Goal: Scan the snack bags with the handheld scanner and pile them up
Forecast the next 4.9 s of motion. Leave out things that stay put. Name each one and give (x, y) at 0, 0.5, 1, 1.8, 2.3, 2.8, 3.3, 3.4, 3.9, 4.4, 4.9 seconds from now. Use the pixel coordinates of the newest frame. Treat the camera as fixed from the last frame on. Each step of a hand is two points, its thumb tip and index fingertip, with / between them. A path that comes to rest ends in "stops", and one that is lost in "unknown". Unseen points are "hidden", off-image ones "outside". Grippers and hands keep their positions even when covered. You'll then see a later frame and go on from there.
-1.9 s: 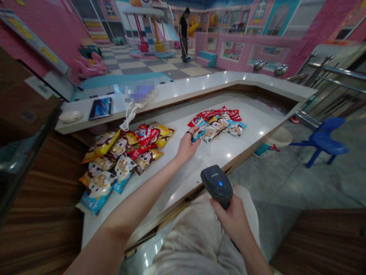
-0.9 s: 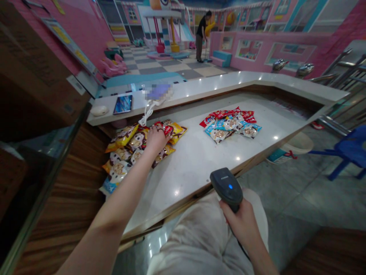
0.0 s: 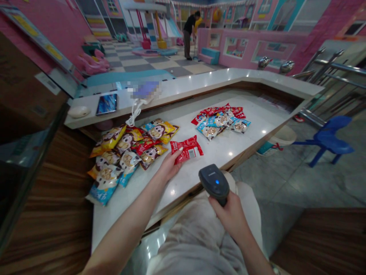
gray handheld barcode scanner: (214, 183) (211, 182) (218, 182) (223, 181) (220, 182) (222, 184) (216, 184) (212, 184) (207, 185) (212, 185) (220, 184)
red snack bag: (186, 150) (187, 150) (189, 148) (213, 123) (210, 127) stops
yellow snack bag: (158, 131) (158, 131) (158, 131) (158, 131) (165, 128) (171, 127) (191, 151) (191, 151) (191, 151) (191, 151) (216, 110)
left hand: (182, 148)/(184, 147) (183, 148)/(186, 147) (183, 148)/(185, 146) (219, 133)/(209, 120) (177, 133)/(170, 121) (172, 130)/(171, 123) (185, 146)/(192, 145) (186, 147)/(193, 145) (186, 146)/(194, 147) (187, 145)/(193, 144) (218, 119)/(217, 107)
right hand: (211, 196)/(209, 195) (208, 195)/(207, 194) (214, 195)/(213, 196) (220, 193)/(219, 194) (217, 195)/(215, 194) (218, 198)/(216, 196) (213, 198)/(211, 197) (209, 199)/(207, 196) (205, 200)/(204, 199) (210, 199)/(208, 197) (218, 197)/(216, 195)

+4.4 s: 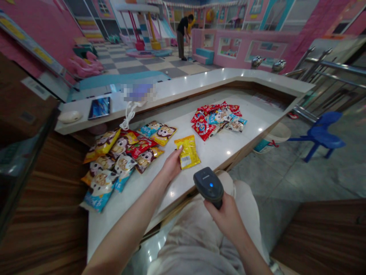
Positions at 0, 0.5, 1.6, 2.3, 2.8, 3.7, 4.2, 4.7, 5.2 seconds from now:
gray handheld barcode scanner: (209, 186) (217, 184) (217, 186) (214, 182) (214, 180) (223, 182) (220, 183) (217, 185) (219, 186)
yellow snack bag: (188, 152) (211, 110) (206, 118) (206, 118) (206, 118) hidden hidden hidden hidden
yellow snack bag: (164, 134) (164, 134) (180, 135) (190, 153) (190, 153) (212, 111) (211, 116) stops
blue snack bag: (150, 129) (150, 129) (150, 129) (150, 129) (150, 129) (150, 129) (150, 129) (155, 126) (185, 145)
left hand: (184, 146)/(189, 145) (214, 119)/(211, 107) (181, 140)/(180, 131) (184, 150)/(188, 149) (185, 152)/(189, 150) (212, 117)/(212, 106) (204, 122)/(201, 111) (163, 129)/(160, 127) (187, 148)/(186, 140)
right hand: (207, 200)/(205, 198) (215, 198)/(213, 196) (214, 201)/(212, 199) (210, 195)/(209, 195) (211, 194)/(210, 196) (220, 193)/(218, 192) (217, 195)/(216, 195) (214, 197)/(213, 198) (217, 199)/(216, 200)

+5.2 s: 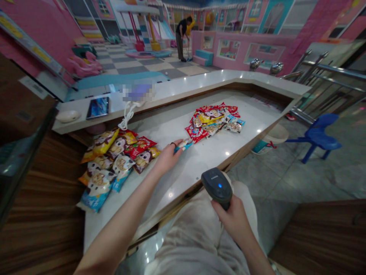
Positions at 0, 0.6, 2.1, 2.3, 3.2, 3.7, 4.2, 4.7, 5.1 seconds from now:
gray handheld barcode scanner: (217, 186) (216, 186) (212, 181) (215, 182) (219, 185) (212, 188) (210, 191) (199, 196) (197, 194)
blue snack bag: (183, 145) (197, 162) (187, 155) (185, 153) (200, 143) stops
blue snack bag: (97, 190) (97, 190) (97, 190) (97, 190) (97, 190) (96, 188) (114, 181) (166, 172) (169, 173)
left hand: (185, 149)/(184, 141) (197, 170)/(202, 158) (185, 154)/(187, 151) (182, 149)/(185, 148) (195, 154)/(193, 137) (117, 189)/(93, 176) (120, 189)/(108, 175) (159, 170)/(164, 168) (164, 173)/(165, 172)
right hand: (214, 199)/(213, 200) (212, 199)/(211, 199) (208, 195)/(207, 193) (211, 196)/(210, 194) (214, 198)/(214, 199) (207, 201)/(207, 203) (204, 206)/(205, 207) (196, 213)/(194, 210) (195, 211)/(194, 209)

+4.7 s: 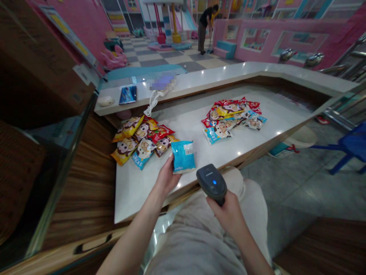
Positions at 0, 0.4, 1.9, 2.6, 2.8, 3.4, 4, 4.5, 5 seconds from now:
gray handheld barcode scanner: (212, 183) (211, 180) (220, 181) (216, 183) (217, 182) (214, 179) (212, 180) (230, 173) (234, 173)
blue snack bag: (184, 157) (186, 158) (206, 126) (206, 126) (206, 126) (206, 126) (206, 126) (206, 126) hidden
blue snack bag: (144, 153) (144, 153) (144, 153) (143, 153) (163, 149) (185, 153) (186, 154) (197, 125) (207, 117)
left hand: (177, 154)/(181, 154) (182, 157)/(182, 157) (203, 144)/(202, 128) (149, 158)/(142, 147) (161, 153)/(163, 149) (185, 158)/(183, 153) (187, 160)/(186, 154) (198, 131)/(197, 125) (210, 114)/(205, 111)
right hand: (209, 197)/(207, 194) (209, 194)/(207, 193) (217, 195)/(216, 195) (213, 197)/(211, 197) (214, 196)/(212, 196) (212, 193)/(209, 190) (210, 194)/(207, 192) (226, 182)/(225, 184) (229, 183)/(228, 184)

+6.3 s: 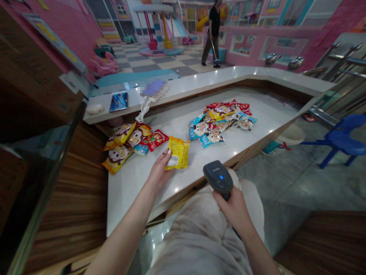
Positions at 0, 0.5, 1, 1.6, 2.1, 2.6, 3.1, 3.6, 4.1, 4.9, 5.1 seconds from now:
gray handheld barcode scanner: (218, 178) (199, 183) (196, 184) (194, 185) (193, 184) (193, 184) (209, 183) (216, 181) (210, 183) (207, 183) (201, 183)
yellow snack bag: (178, 154) (181, 155) (181, 155) (179, 153) (178, 153) (183, 146) (187, 138) (210, 119) (206, 125) stops
red snack bag: (156, 139) (156, 139) (156, 139) (156, 139) (156, 139) (156, 139) (156, 139) (156, 139) (158, 138) (180, 151) (181, 151)
left hand: (173, 151)/(174, 148) (174, 152)/(178, 150) (181, 163)/(177, 152) (178, 155)/(176, 149) (173, 153)/(176, 148) unknown
right hand: (214, 190)/(213, 189) (198, 198)/(195, 194) (196, 199)/(193, 198) (194, 199)/(190, 195) (192, 200)/(189, 195) (193, 199)/(190, 196) (206, 197)/(204, 195) (213, 194)/(212, 193) (208, 198)/(206, 195) (205, 196)/(203, 195) (200, 198)/(198, 194)

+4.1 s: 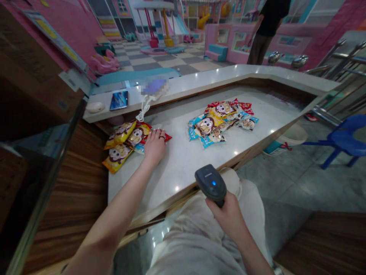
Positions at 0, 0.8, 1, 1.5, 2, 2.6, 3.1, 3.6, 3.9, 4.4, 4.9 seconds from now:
gray handheld barcode scanner: (211, 184) (208, 183) (201, 184) (196, 182) (196, 182) (211, 183) (219, 181) (211, 182) (210, 183) (210, 182) (200, 181)
red snack bag: (158, 137) (181, 151) (182, 151) (183, 151) (185, 143) (188, 133) (212, 110) (201, 116) stops
yellow snack bag: (137, 135) (137, 135) (137, 135) (137, 135) (137, 135) (137, 135) (137, 135) (139, 134) (140, 135) (179, 148) (183, 150)
left hand: (167, 142)/(167, 131) (173, 147)/(175, 147) (174, 149)/(177, 147) (179, 152)/(179, 145) unknown
right hand: (209, 199)/(207, 196) (206, 197)/(204, 195) (201, 198)/(198, 195) (195, 197)/(193, 192) (195, 197)/(193, 193) (209, 197)/(207, 194) (216, 195)/(214, 193) (208, 197)/(206, 196) (207, 198)/(205, 196) (207, 196)/(206, 195) (199, 194)/(197, 191)

